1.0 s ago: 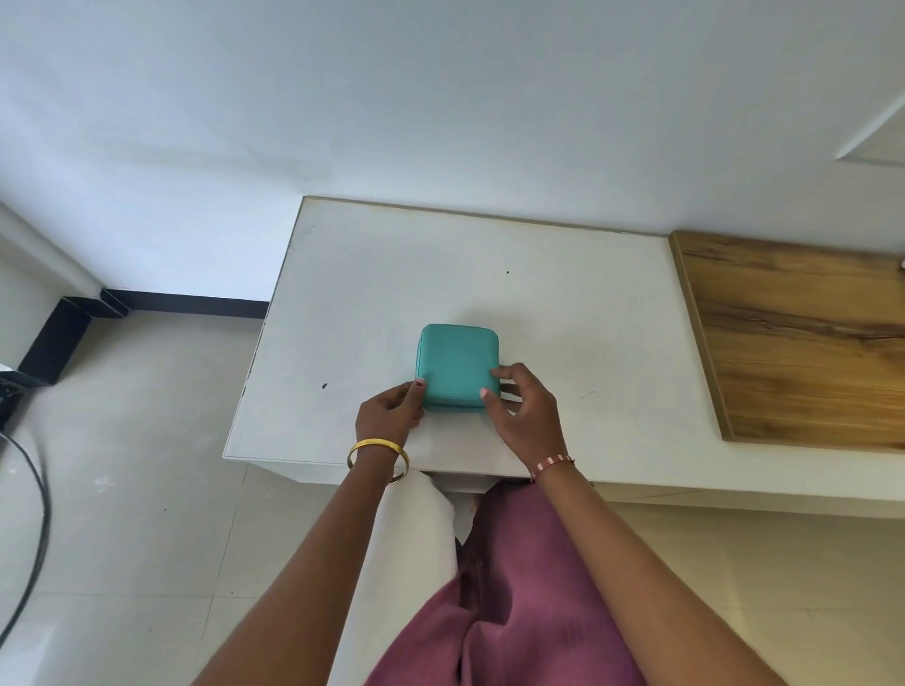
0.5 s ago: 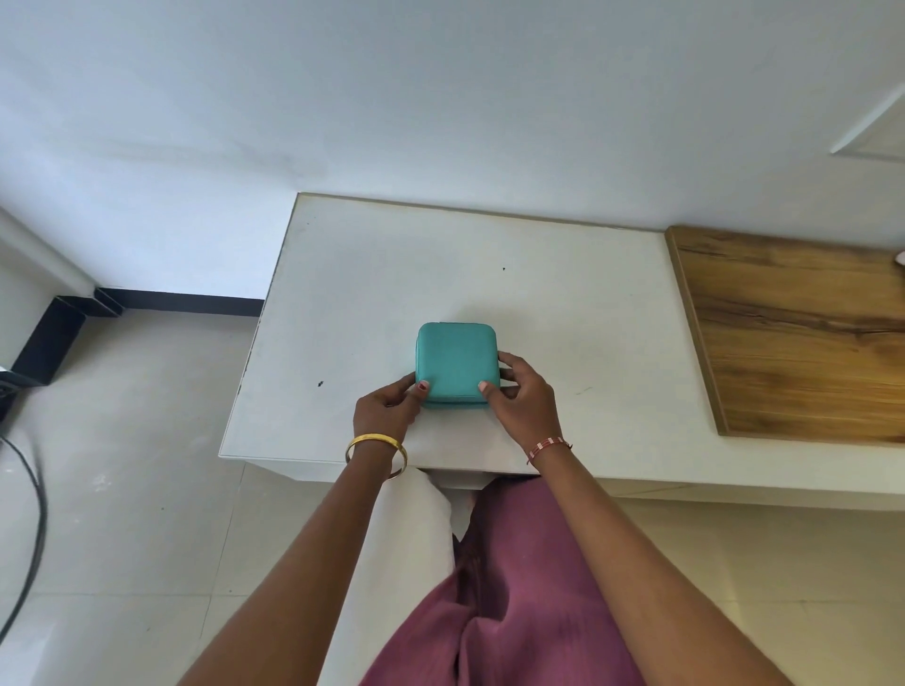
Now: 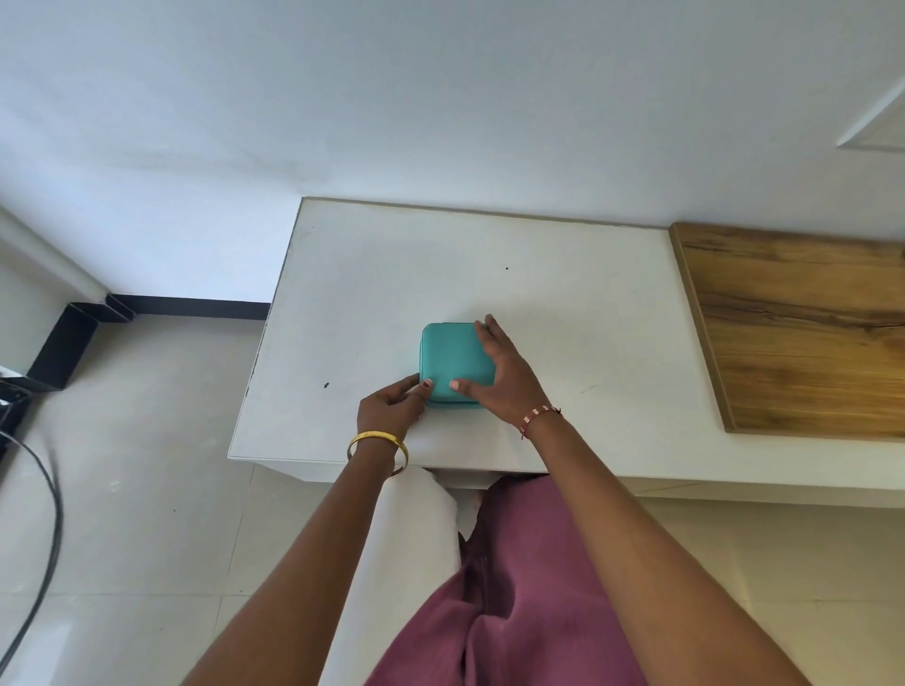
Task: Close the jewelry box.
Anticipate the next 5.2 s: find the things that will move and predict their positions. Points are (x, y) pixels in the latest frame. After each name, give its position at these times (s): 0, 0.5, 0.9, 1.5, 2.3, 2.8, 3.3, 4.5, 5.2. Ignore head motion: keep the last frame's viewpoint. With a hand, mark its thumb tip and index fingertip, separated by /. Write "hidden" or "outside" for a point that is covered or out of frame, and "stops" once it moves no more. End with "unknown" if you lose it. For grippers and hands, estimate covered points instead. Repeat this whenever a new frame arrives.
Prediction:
left hand: (428, 383)/(419, 379) (402, 359)/(420, 328) (410, 343)/(436, 329) (395, 380)/(411, 373) (456, 414)/(454, 425) (423, 410)/(434, 422) (442, 373)/(415, 350) (444, 373)/(425, 345) (441, 375)/(422, 347)
right hand: (451, 382)/(478, 320) (453, 383)/(481, 321) (453, 385)/(481, 322) (454, 385)/(480, 324) (518, 371)/(525, 367) (452, 417)/(459, 423) (457, 402)/(467, 407) (526, 386)/(526, 395) (506, 323)/(498, 328)

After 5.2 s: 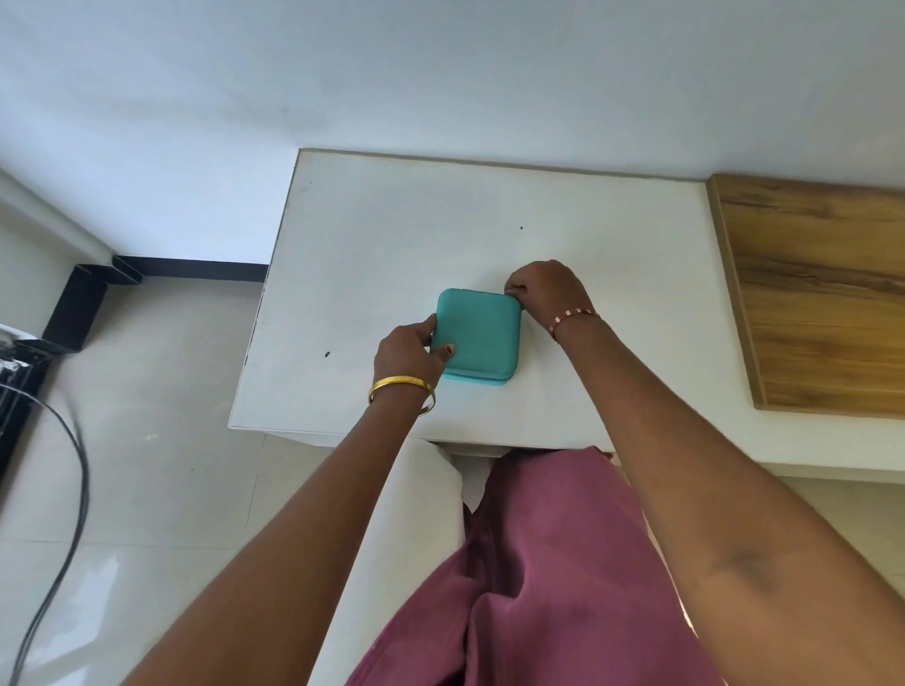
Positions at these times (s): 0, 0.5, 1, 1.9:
teal square jewelry box: (477, 334) (478, 334) (478, 331) (365, 200)
left hand: (446, 344)/(428, 314) (443, 348)/(437, 304) (430, 366)/(462, 315) (326, 242)/(348, 201)
right hand: (518, 288)/(510, 293) (488, 348)/(514, 312) (490, 366)/(506, 319) (379, 224)/(387, 186)

